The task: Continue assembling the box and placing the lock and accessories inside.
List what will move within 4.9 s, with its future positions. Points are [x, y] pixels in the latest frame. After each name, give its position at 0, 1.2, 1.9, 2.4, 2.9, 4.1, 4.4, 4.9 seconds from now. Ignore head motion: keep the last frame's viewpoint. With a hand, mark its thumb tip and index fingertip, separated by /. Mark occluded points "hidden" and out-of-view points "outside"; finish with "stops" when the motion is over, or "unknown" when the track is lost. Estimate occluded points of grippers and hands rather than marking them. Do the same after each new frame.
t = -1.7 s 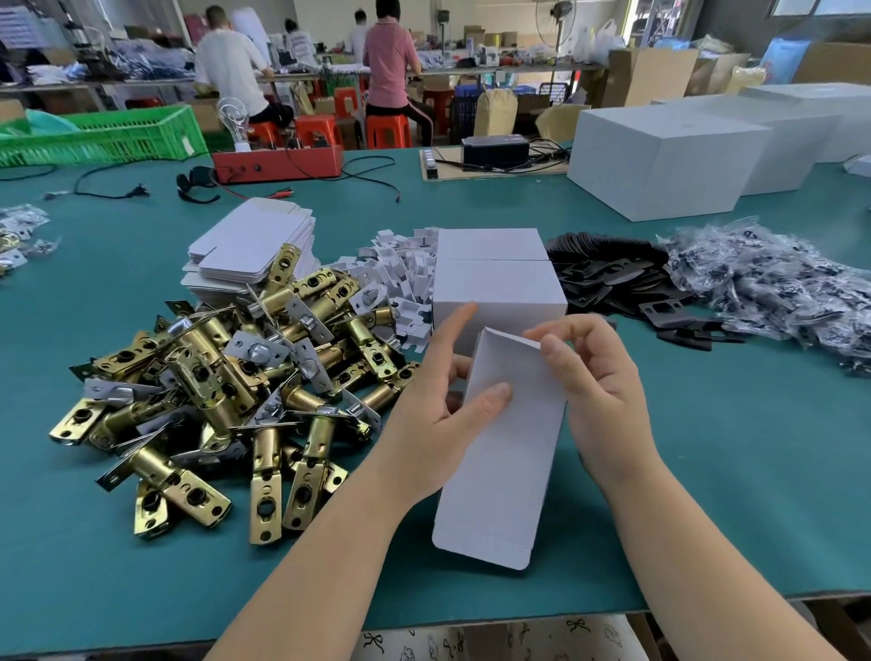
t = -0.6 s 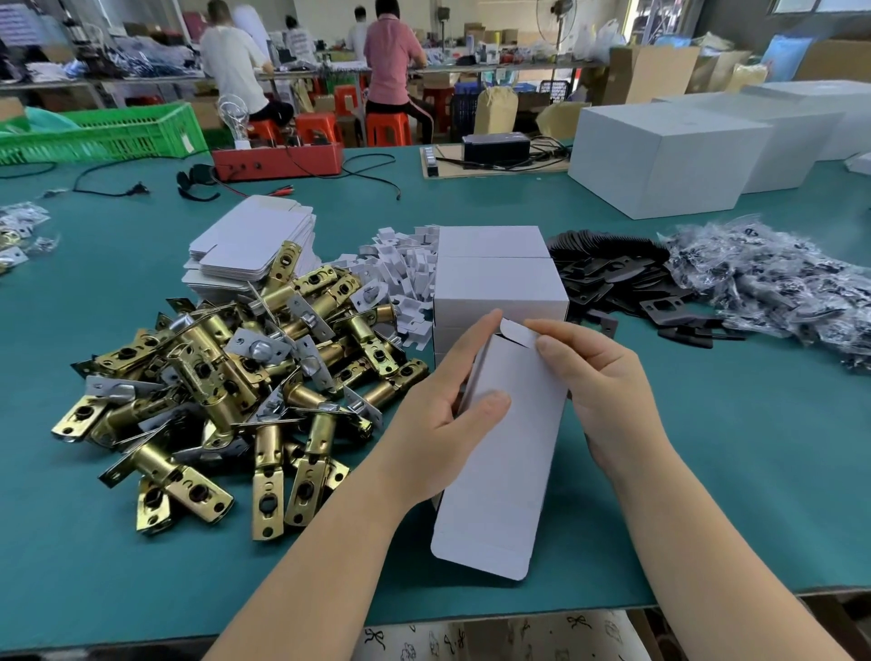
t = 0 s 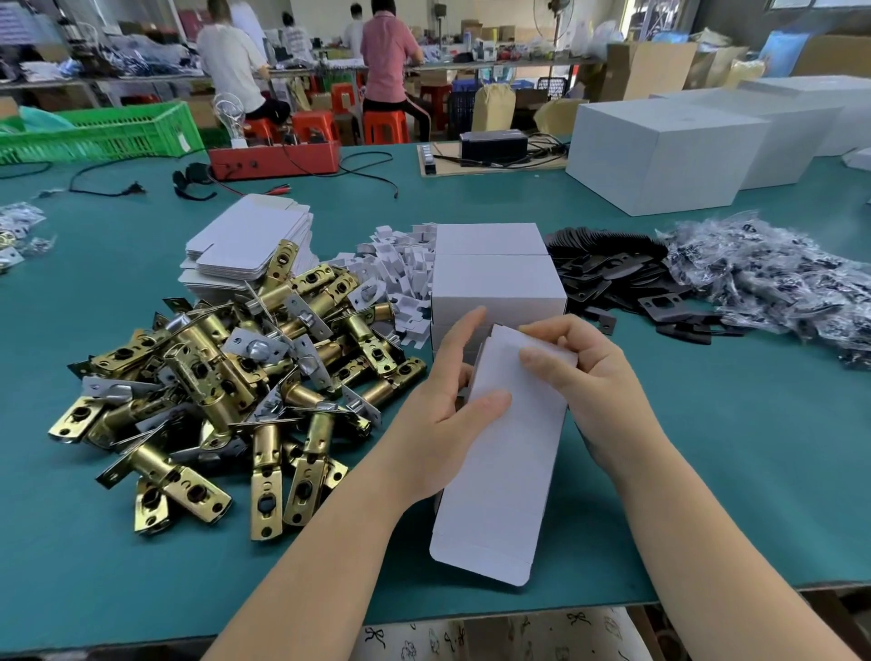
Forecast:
small white cardboard box: [501, 447] [562, 398] [485, 406] [482, 415] [483, 417] [493, 423] stops
left hand: [508, 388]/[499, 309] [517, 407]/[507, 327] [461, 334]/[478, 351] [416, 359]/[446, 319] [418, 358]/[470, 306] [505, 369]/[475, 351] [505, 362]/[483, 340] [486, 369]/[485, 320]
right hand: [523, 348]/[517, 340] [533, 366]/[535, 377] [518, 374]/[526, 337] [558, 357]/[546, 322] [554, 362]/[521, 311] [542, 348]/[505, 349] [544, 344]/[531, 303] [491, 391]/[536, 295]

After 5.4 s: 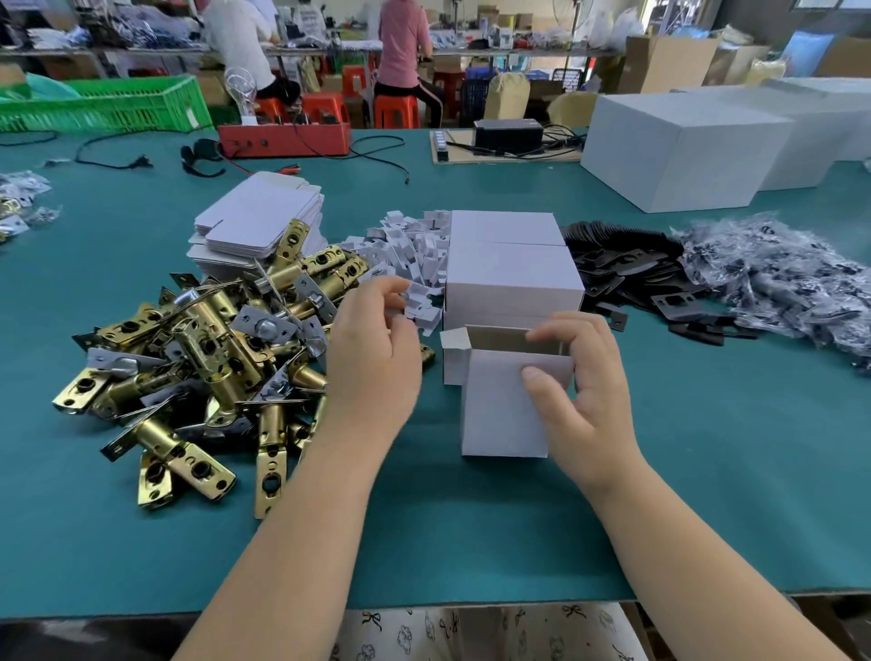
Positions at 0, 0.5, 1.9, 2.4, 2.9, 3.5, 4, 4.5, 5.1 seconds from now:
brass door latch: hidden hidden [540, 285] [522, 315] hidden hidden hidden hidden hidden
left hand: [396, 311]/[409, 282] [355, 332]/[405, 317] [527, 245]/[555, 218] [514, 290]/[534, 268] [504, 329]/[512, 317] [390, 264]/[411, 254] [413, 281]/[419, 267] [422, 269]/[425, 268] [417, 273]/[420, 268]
right hand: [533, 365]/[524, 341] [552, 345]/[531, 359] [537, 355]/[567, 292] [534, 358]/[561, 300] [534, 354]/[530, 321] [534, 359]/[524, 331] stops

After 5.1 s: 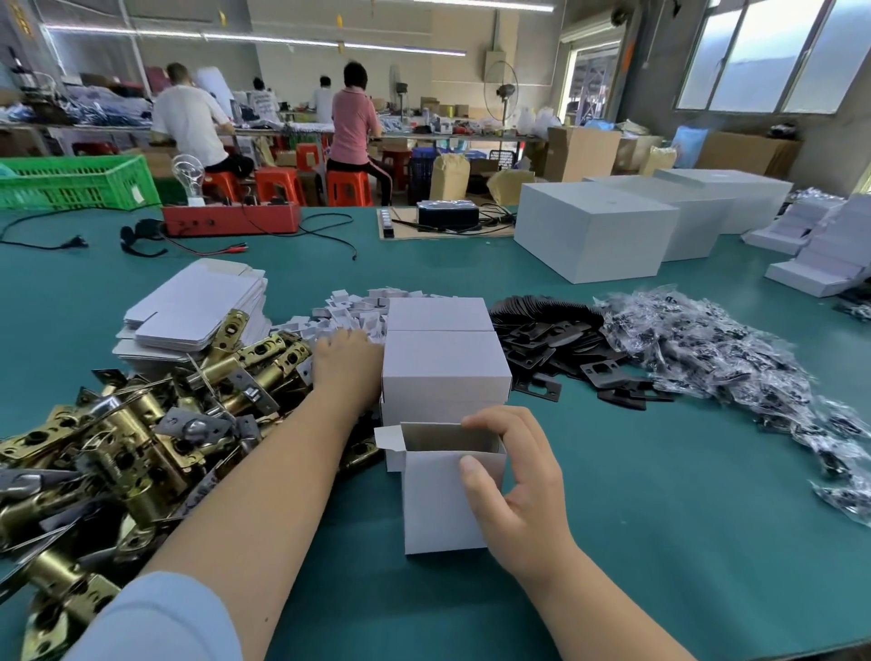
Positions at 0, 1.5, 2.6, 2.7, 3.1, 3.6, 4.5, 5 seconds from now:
small white cardboard box: [445, 496] [448, 504] [456, 509] [460, 507] [461, 507] [457, 502] stops
black strike plate: [536, 388] [536, 388] [536, 388] [536, 388] [536, 388] [536, 398] [563, 400] [586, 354]
left hand: [363, 356]/[366, 349] [465, 380]/[477, 387] [508, 446]/[465, 464] [488, 442]/[463, 432] [448, 475]/[462, 435] [439, 468]/[448, 435] [438, 462]/[447, 432] [437, 458]/[447, 425]
right hand: [469, 450]/[459, 422] [471, 461]/[491, 392] [470, 455]/[491, 397] [488, 450]/[497, 396] [575, 348]/[564, 336] [523, 395]/[539, 390] [563, 385]/[544, 377] [600, 336]/[600, 331]

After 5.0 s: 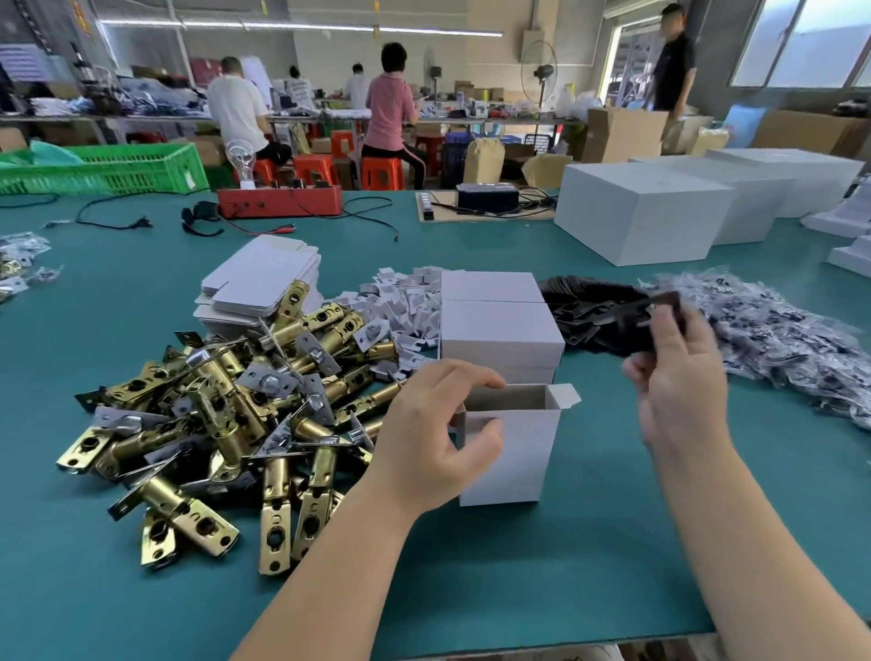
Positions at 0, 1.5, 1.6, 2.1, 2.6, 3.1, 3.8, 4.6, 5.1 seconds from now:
small white cardboard box: [508, 451] [504, 453] [503, 455] [502, 457] [499, 458] [534, 440] [517, 443] stops
small clear bag of screws: hidden hidden hidden hidden hidden hidden hidden [653, 323] [519, 388]
left hand: [494, 413]/[502, 385] [469, 400]/[496, 363] [471, 398]/[502, 364] [475, 397]/[507, 372] [476, 399]/[502, 377] [529, 448]/[516, 388] [500, 459]/[497, 392] stops
right hand: [653, 308]/[654, 302] [495, 395]/[473, 398] [490, 395]/[473, 394] [496, 408]/[472, 390] [506, 423]/[498, 416] [626, 328]/[612, 333] [699, 377]/[739, 364] [648, 334]/[664, 321] [544, 386]/[527, 386]

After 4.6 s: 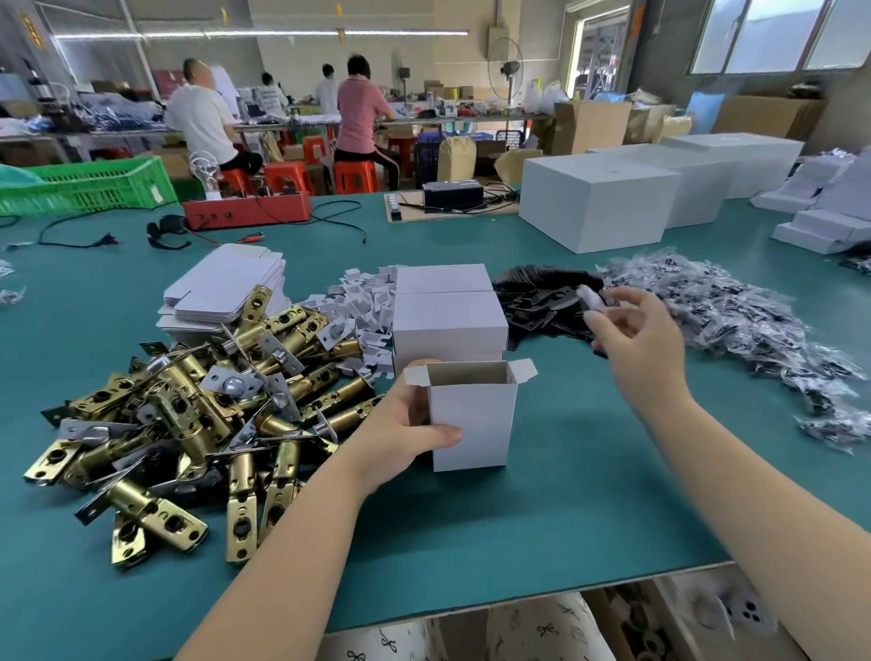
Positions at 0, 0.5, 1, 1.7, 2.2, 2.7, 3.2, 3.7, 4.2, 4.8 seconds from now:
small clear bag of screws: [593, 301] [466, 368] [474, 370] [486, 373] hidden hidden hidden hidden hidden hidden
left hand: [459, 438]/[454, 382] [456, 438]/[455, 381] [453, 438]/[454, 381] [456, 439]/[455, 375] [454, 435]/[454, 378] [432, 393]/[447, 354] [438, 373]/[441, 340] [448, 385]/[443, 316] [423, 381]/[449, 380] [455, 383]/[458, 370]
right hand: [590, 312]/[603, 299] [489, 365]/[473, 365] [497, 366]/[473, 373] [506, 353]/[493, 371] [472, 377]/[442, 349] [504, 372]/[527, 323] [498, 385]/[497, 363] [503, 370]/[516, 315] [502, 378]/[493, 364] [483, 382]/[476, 361]

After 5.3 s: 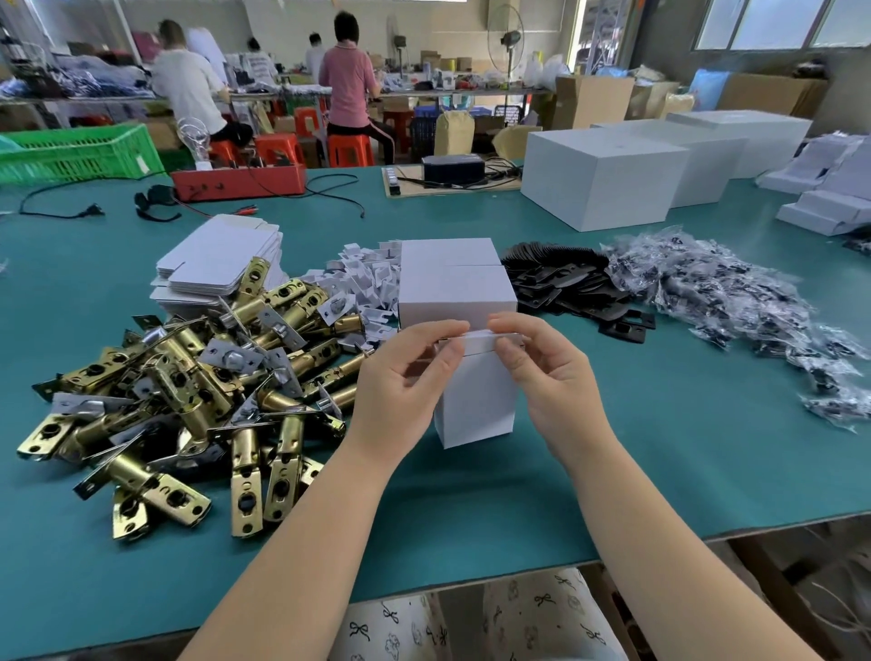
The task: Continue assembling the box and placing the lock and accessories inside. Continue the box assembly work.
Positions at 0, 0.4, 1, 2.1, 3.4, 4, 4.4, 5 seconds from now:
small white cardboard box: [476, 394] [478, 395] [478, 395] [442, 397] [466, 392] [464, 385] stops
left hand: [459, 339]/[468, 325] [455, 344]/[464, 332] [484, 376]/[479, 342] [442, 393]/[414, 372] [440, 416]/[436, 342] [432, 407]/[439, 338] [360, 299]/[356, 262] [220, 285]/[229, 284]
right hand: [497, 343]/[487, 328] [503, 349]/[485, 338] [486, 365]/[483, 342] [438, 450]/[453, 354] [498, 351]/[473, 328] [496, 331]/[495, 318] [494, 337]/[491, 310] [493, 342]/[476, 311]

